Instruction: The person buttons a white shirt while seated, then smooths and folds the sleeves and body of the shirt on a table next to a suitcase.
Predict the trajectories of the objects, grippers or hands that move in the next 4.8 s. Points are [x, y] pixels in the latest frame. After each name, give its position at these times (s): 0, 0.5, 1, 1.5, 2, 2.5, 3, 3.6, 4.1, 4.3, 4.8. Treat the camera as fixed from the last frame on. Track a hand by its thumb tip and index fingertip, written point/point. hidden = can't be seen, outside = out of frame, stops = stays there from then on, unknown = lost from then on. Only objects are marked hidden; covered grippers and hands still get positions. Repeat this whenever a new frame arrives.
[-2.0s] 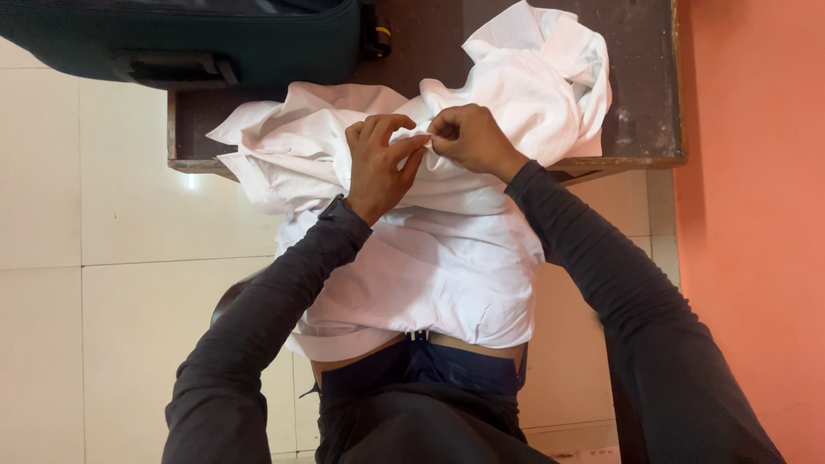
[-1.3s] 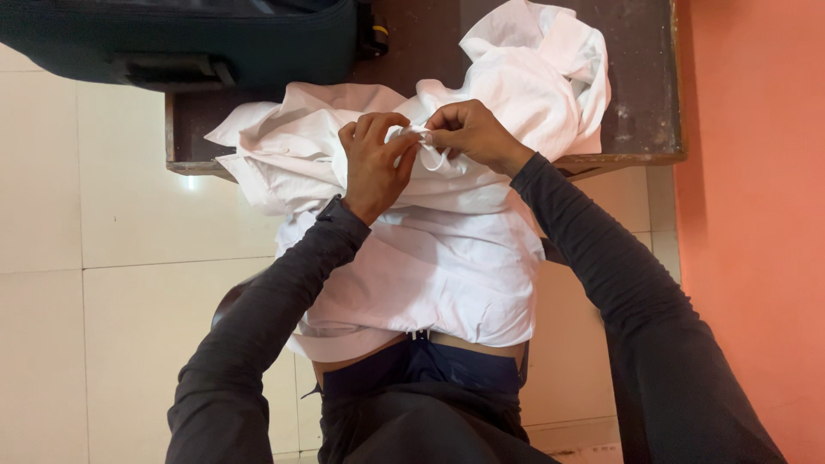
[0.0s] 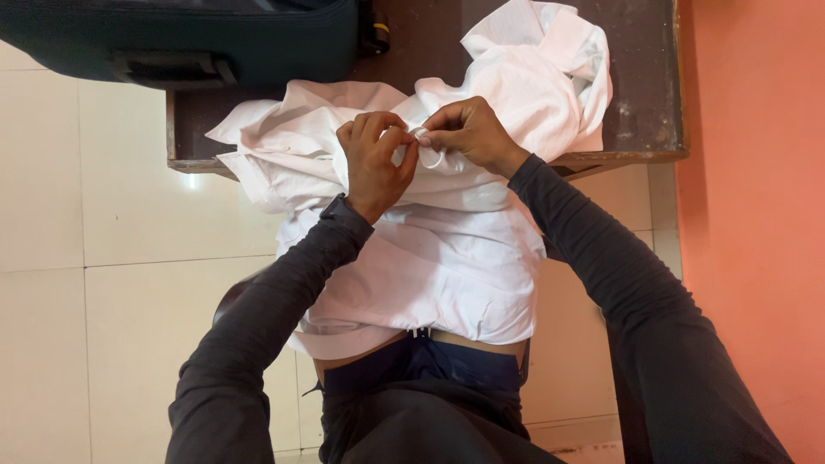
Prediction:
left hand: [414, 142]/[408, 142] [416, 145]/[405, 117] [411, 135]/[418, 132] [410, 128]/[415, 133] [412, 126]/[414, 129] [407, 119]/[410, 125] [409, 121]/[415, 126] [410, 121]/[414, 126] [413, 127]/[417, 128] [416, 128]/[419, 128] [409, 126]/[412, 120]

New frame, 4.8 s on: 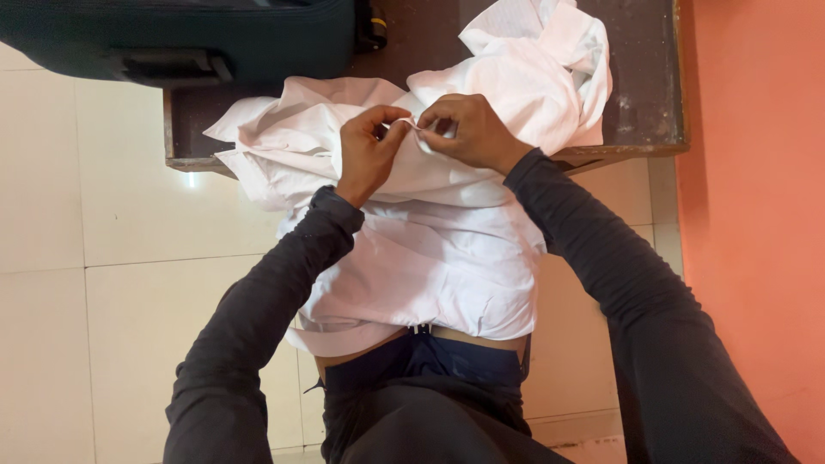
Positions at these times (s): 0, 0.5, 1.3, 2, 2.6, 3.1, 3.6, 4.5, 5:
white button-up shirt: [420, 142] [431, 130] [391, 101] [404, 118] [401, 125] [405, 132] [415, 134] stops
left hand: [405, 122]/[408, 115] [406, 152]/[390, 156] [173, 117]/[154, 103] [352, 197]/[360, 181] [361, 153]/[369, 136] [378, 167]/[358, 159] [385, 161]/[393, 152] [417, 190]/[412, 186] [402, 150]/[396, 152]
right hand: [425, 137]/[425, 127] [519, 84]/[539, 55] [562, 37]/[571, 26] [519, 136]/[497, 121] [451, 135]/[450, 102] [462, 175]/[456, 168] [472, 135]/[471, 121] [498, 57]/[499, 52] [480, 74]/[486, 75]

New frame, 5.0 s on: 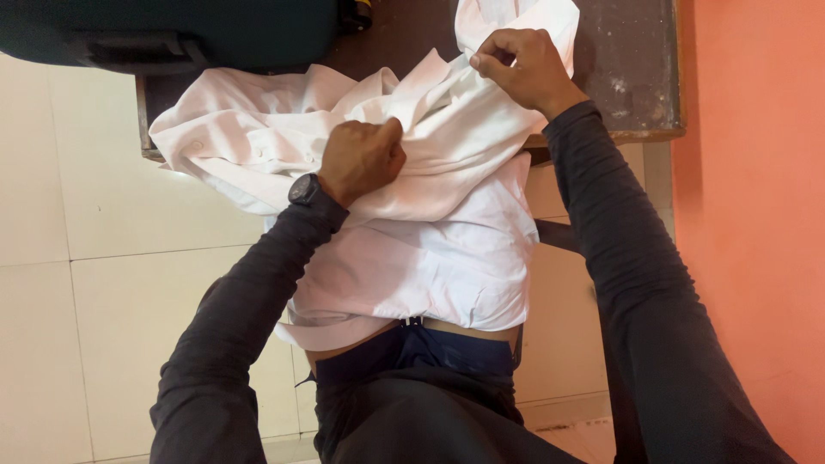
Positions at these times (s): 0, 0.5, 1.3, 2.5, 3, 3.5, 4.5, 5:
white button-up shirt: [410, 126] [404, 124] [403, 126] [396, 125] [394, 122] [389, 86] [403, 93] [387, 107]
left hand: [394, 141]/[387, 144] [376, 123]/[376, 117] [375, 130]/[384, 110] [434, 174]/[450, 149] [332, 114]/[331, 106] [246, 58]/[236, 47] [356, 214]/[366, 202] [368, 90]/[375, 72]
right hand: [476, 60]/[482, 62] [478, 67]/[482, 66] [495, 60]/[500, 43] [526, 38]/[535, 16] [526, 98]/[548, 79] [564, 41]/[583, 14] [644, 15]/outside [427, 141]/[397, 125]

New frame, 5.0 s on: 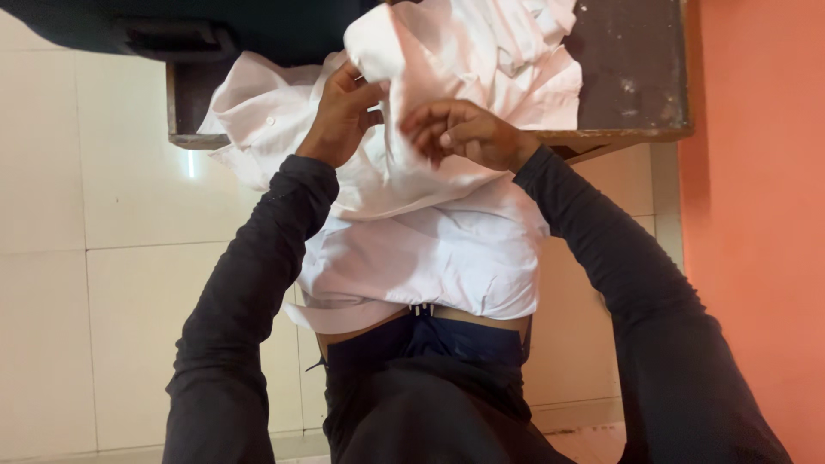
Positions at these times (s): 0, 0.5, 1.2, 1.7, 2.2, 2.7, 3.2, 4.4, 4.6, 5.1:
white button-up shirt: [406, 101] [418, 101] [419, 100] [415, 97] [414, 98] [416, 96] [419, 96] stops
left hand: [388, 83]/[395, 67] [427, 119]/[427, 121] [402, 109]/[401, 102] [382, 94]/[375, 85] [390, 100]/[383, 97] [401, 110]/[392, 107] [413, 111]/[412, 108] [418, 120]/[418, 116] stops
right hand: [445, 136]/[415, 119] [462, 79]/[438, 88] [460, 84]/[449, 89] [444, 105]/[447, 82] [440, 99]/[446, 85] [439, 113]/[444, 104] [432, 104]/[437, 103] [430, 113]/[438, 109] [432, 114]/[440, 110] [427, 125]/[427, 117]

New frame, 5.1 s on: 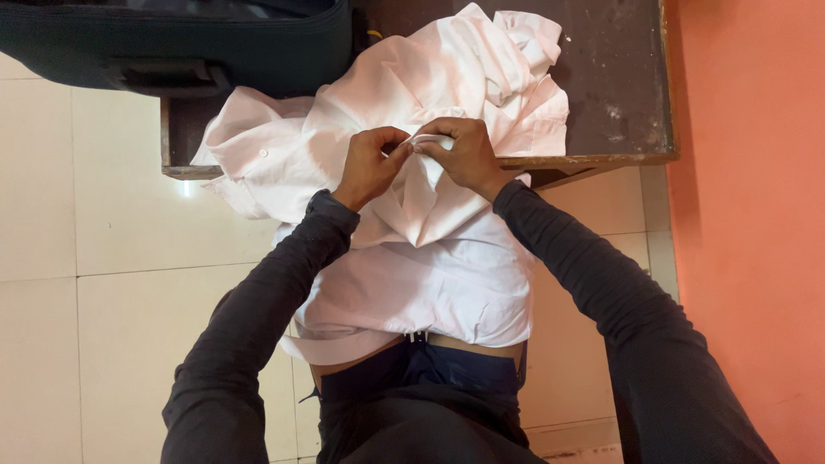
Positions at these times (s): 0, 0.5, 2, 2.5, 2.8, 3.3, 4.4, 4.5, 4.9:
left hand: [410, 145]/[409, 142] [412, 147]/[410, 143] [412, 148]/[415, 138] [415, 148]/[406, 145] [413, 148]/[410, 144] [412, 135]/[418, 130] [420, 137]/[416, 136] [410, 126]/[399, 130] [244, 116]/[225, 105]
right hand: [419, 147]/[419, 140] [420, 147]/[420, 136] [423, 145]/[421, 137] [420, 145]/[420, 138] [424, 142]/[423, 133] [430, 136]/[430, 127] [440, 136]/[433, 131] [447, 126]/[441, 120] [564, 60]/[575, 43]

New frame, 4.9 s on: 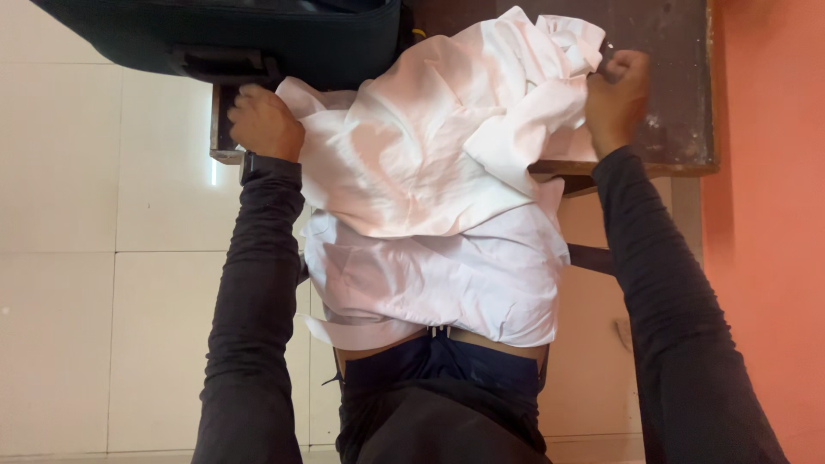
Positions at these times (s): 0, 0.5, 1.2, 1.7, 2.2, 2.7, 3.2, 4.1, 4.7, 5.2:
white button-up shirt: [445, 129] [473, 131] [476, 129] [473, 133] [467, 130] [467, 130] [474, 134] [479, 132] [478, 132] [483, 124]
left hand: [279, 111]/[262, 99] [488, 228]/[482, 217] [458, 161]/[445, 159] [409, 115]/[401, 110] [388, 139]/[386, 105] [430, 132]/[430, 129] [421, 122]/[414, 141] [404, 130]/[402, 138] [408, 115]/[412, 120] [398, 106]/[403, 115]
right hand: [598, 78]/[611, 62] [472, 145]/[462, 123] [477, 155]/[472, 125] [500, 109]/[505, 112] [484, 123]/[492, 100] [461, 146]/[450, 143] [475, 127]/[474, 136] [520, 92]/[491, 92] [489, 102]/[495, 91] [455, 156]/[456, 160]

